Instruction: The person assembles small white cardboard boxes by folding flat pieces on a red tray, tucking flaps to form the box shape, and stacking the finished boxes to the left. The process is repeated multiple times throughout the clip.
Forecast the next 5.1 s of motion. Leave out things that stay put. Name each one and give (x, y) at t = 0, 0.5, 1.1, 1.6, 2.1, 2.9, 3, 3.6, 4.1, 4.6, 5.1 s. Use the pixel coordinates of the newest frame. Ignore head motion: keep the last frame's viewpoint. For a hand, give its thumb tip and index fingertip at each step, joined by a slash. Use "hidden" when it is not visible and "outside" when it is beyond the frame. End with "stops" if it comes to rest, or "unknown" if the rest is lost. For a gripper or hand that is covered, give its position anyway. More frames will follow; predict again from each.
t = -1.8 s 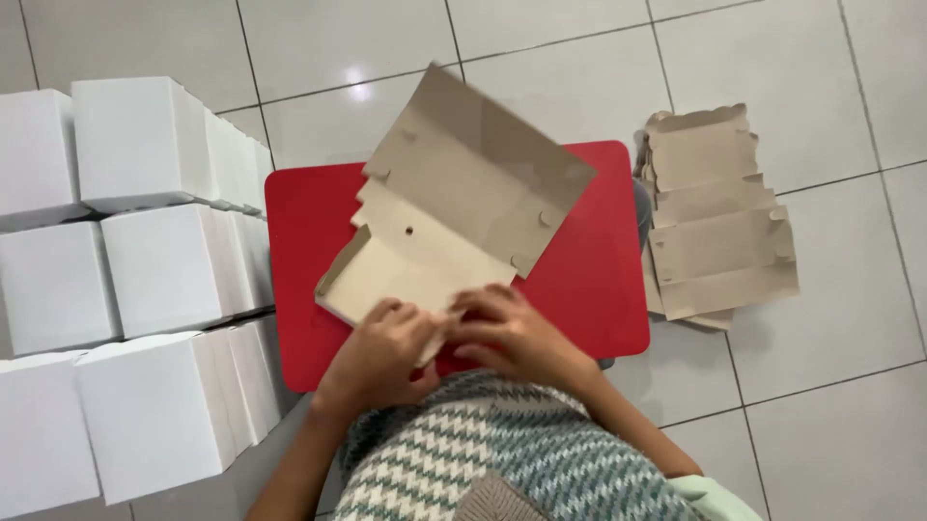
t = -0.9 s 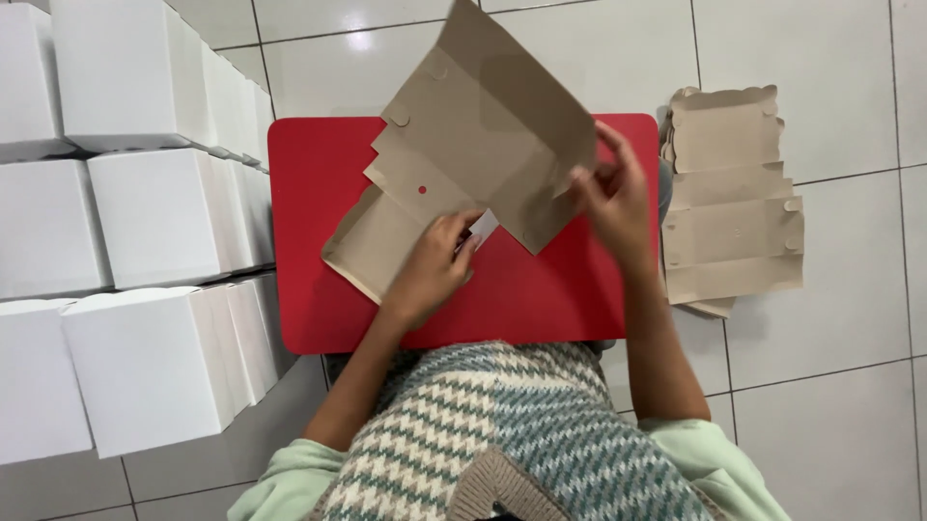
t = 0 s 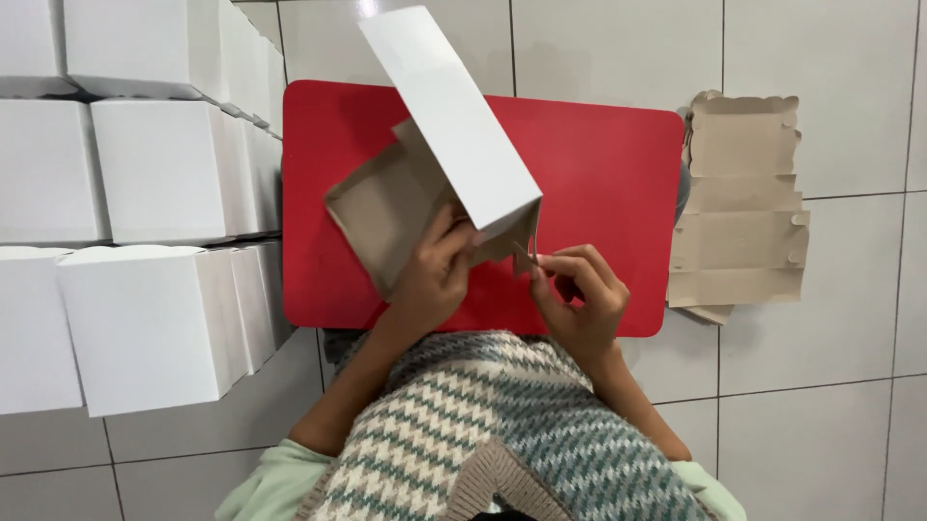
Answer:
white cardboard box with scalloped lid: (435, 166) (444, 170) (466, 164) (483, 160) (447, 167) (453, 159) (462, 158) (524, 215) (537, 244) (540, 238) (527, 242)
left hand: (485, 227)/(493, 241) (500, 239)/(510, 250) (517, 271)/(530, 220) (503, 230)/(510, 218) (512, 221)/(513, 203) (521, 241)/(515, 224) (529, 257)/(519, 235) (489, 264)/(501, 249) (568, 329)/(575, 315) (536, 266)/(523, 308) (489, 178)/(554, 223)
right hand: (534, 260)/(537, 259) (526, 251)/(529, 255) (510, 238)/(533, 235) (555, 217)/(564, 223) (526, 239)/(528, 234) (515, 241)/(514, 239) (508, 245)/(521, 241) (687, 265)/(623, 163) (640, 236)/(620, 173) (659, 219)/(635, 155) (606, 238)/(603, 165)

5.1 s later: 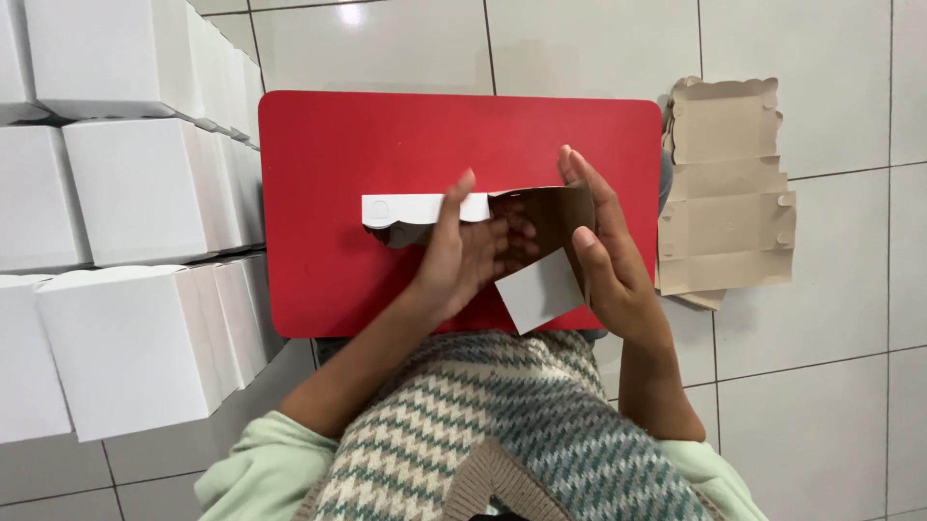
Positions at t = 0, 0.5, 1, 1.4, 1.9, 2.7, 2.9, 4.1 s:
left hand: (463, 176)/(532, 217) (515, 224)/(523, 234) (525, 231)/(529, 227) (523, 239)/(525, 226) (526, 241)/(521, 228) (533, 239)/(529, 229) (528, 239)/(527, 232) (551, 288)/(554, 255)
right hand: (579, 230)/(572, 157) (582, 223)/(577, 175) (547, 243)/(550, 232) (547, 246)/(545, 239) (550, 243)/(547, 238) (553, 240)/(548, 236) (550, 240)/(547, 236) (538, 243)/(552, 204)

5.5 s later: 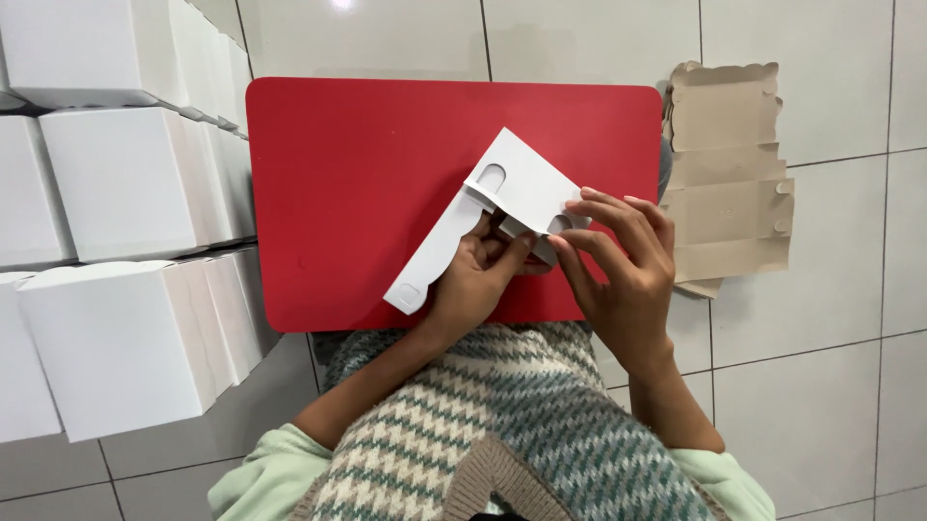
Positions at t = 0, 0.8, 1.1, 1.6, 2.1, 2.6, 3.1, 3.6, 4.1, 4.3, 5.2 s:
white cardboard box with scalloped lid: (495, 205) (482, 198) (503, 197) (498, 254) (507, 273) (516, 274) (521, 278) (522, 267) (513, 260) (516, 259) (514, 246)
left hand: (543, 225)/(535, 211) (490, 212)/(514, 198) (510, 337)/(537, 274) (395, 236)/(434, 242) (464, 285)/(464, 188) (481, 287)/(483, 192) (490, 298)/(489, 198) (463, 276)/(484, 252) (459, 248)/(493, 251) (452, 260)/(481, 262) (503, 247)/(486, 176)
right hand: (550, 235)/(560, 237) (521, 258)/(528, 237) (561, 230)/(580, 181) (598, 183)/(571, 186) (558, 245)/(558, 206) (543, 230)/(546, 210) (548, 228)/(551, 227) (637, 211)/(587, 226) (630, 225)/(598, 204) (588, 240)/(583, 212) (550, 365)/(517, 241)

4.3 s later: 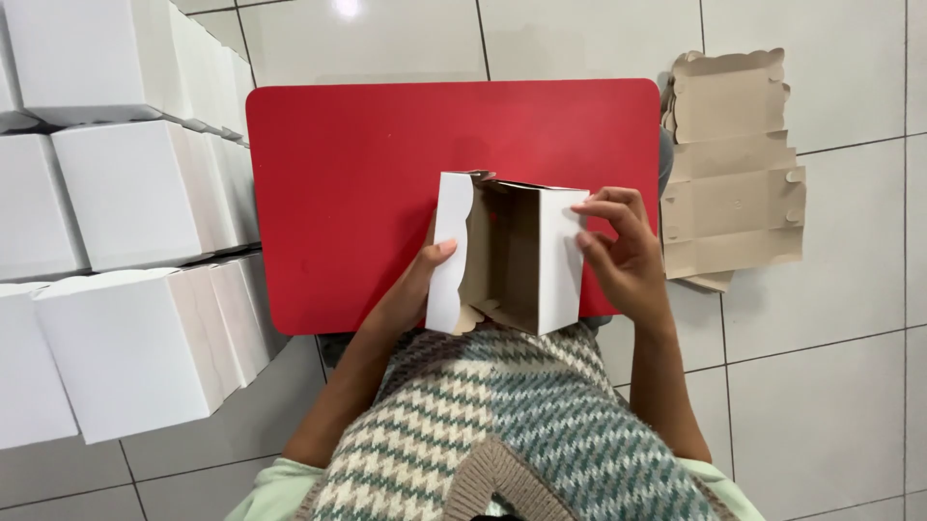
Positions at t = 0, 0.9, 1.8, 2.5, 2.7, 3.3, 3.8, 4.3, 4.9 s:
white cardboard box with scalloped lid: (507, 253) (499, 238) (499, 198) outside outside outside (24, 131) stops
brown and white cardboard box blank: (731, 162) (731, 162) (731, 162) (731, 162) (731, 162) (731, 162) (731, 162) (731, 162) outside
left hand: (448, 256)/(478, 258) (491, 242)/(477, 172) (537, 270)/(484, 146) (624, 22)/outside (651, 52)/outside (667, 66)/outside (724, 86)/(713, 25) (733, 281)/(776, 252) (739, 239)/(749, 219)
right hand: (582, 232)/(577, 205) (541, 358)/(507, 235) (541, 302)/(594, 182) (903, 46)/(881, 64) outside outside (788, 217)/(824, 196) (790, 236)/(809, 218) (778, 230)/(775, 225)

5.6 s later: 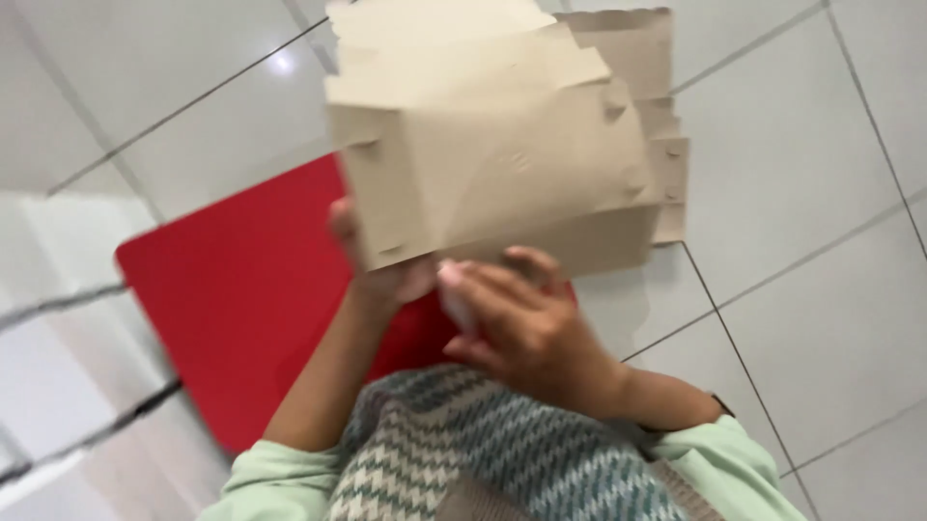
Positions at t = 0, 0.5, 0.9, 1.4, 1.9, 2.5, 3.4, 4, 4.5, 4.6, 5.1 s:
brown and white cardboard box blank: (492, 137) (306, 241) (320, 232) (271, 254) (266, 236) (308, 243) (286, 283) (251, 291) (258, 299) (254, 299) (255, 292)
left hand: (341, 215)/(402, 162) (236, 348)/(244, 320) (342, 396)/(325, 353) (309, 366)/(262, 339) (350, 315)/(327, 269) (363, 394)/(319, 316) (350, 298)/(323, 263) (329, 290)/(296, 249) (340, 267)/(311, 216) (318, 257)/(277, 214) (323, 244)/(275, 208)
right hand: (446, 344)/(447, 281) (434, 369)/(387, 305) (448, 353)/(416, 324) (454, 280)/(452, 257) (395, 280)/(382, 231) (444, 354)/(407, 267) (391, 273)/(363, 242) (316, 244)/(277, 196) (334, 249)/(306, 217) (349, 234)/(336, 192) (359, 216)/(349, 174)

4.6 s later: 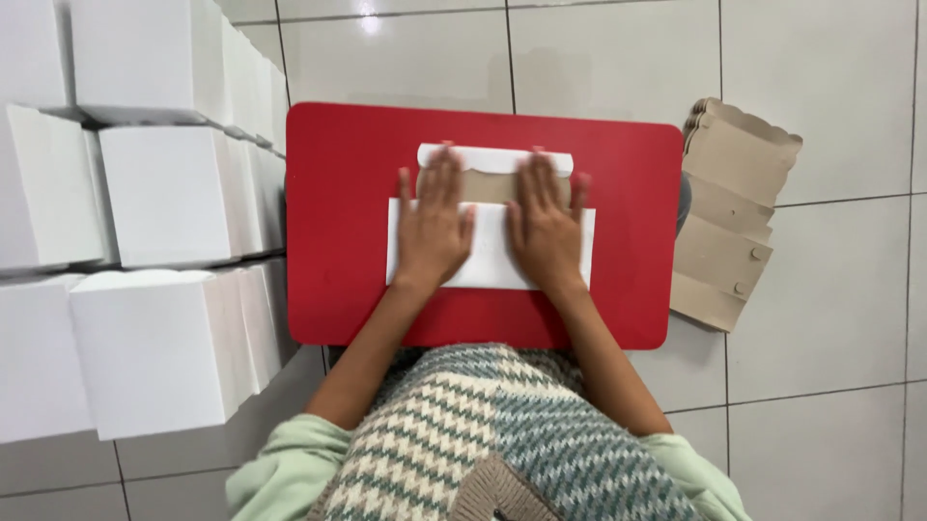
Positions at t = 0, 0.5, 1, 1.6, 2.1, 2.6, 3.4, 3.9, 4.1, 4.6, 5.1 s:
brown and white cardboard box blank: (491, 217) (493, 216) (492, 218) (500, 222) (512, 203) (471, 207) (457, 210) (455, 215) (464, 219) (561, 267) (582, 252)
left hand: (470, 209)/(460, 155) (481, 200)/(459, 149) (510, 209)/(505, 157) (533, 156)/(531, 154) (589, 261)/(571, 235) (552, 253)/(562, 246) (544, 272)/(566, 250) (565, 283)/(573, 258) (547, 267)/(553, 264) (481, 313)/(483, 321) (579, 348)/(608, 318)
right hand: (510, 202)/(520, 161) (529, 191)/(540, 151) (516, 194)/(517, 156) (567, 194)/(579, 174) (619, 233)/(630, 239) (571, 265)/(578, 272) (570, 256)/(571, 266) (558, 257)/(566, 265) (542, 274)/(581, 267) (708, 221)/(696, 214) (608, 312)/(608, 309)

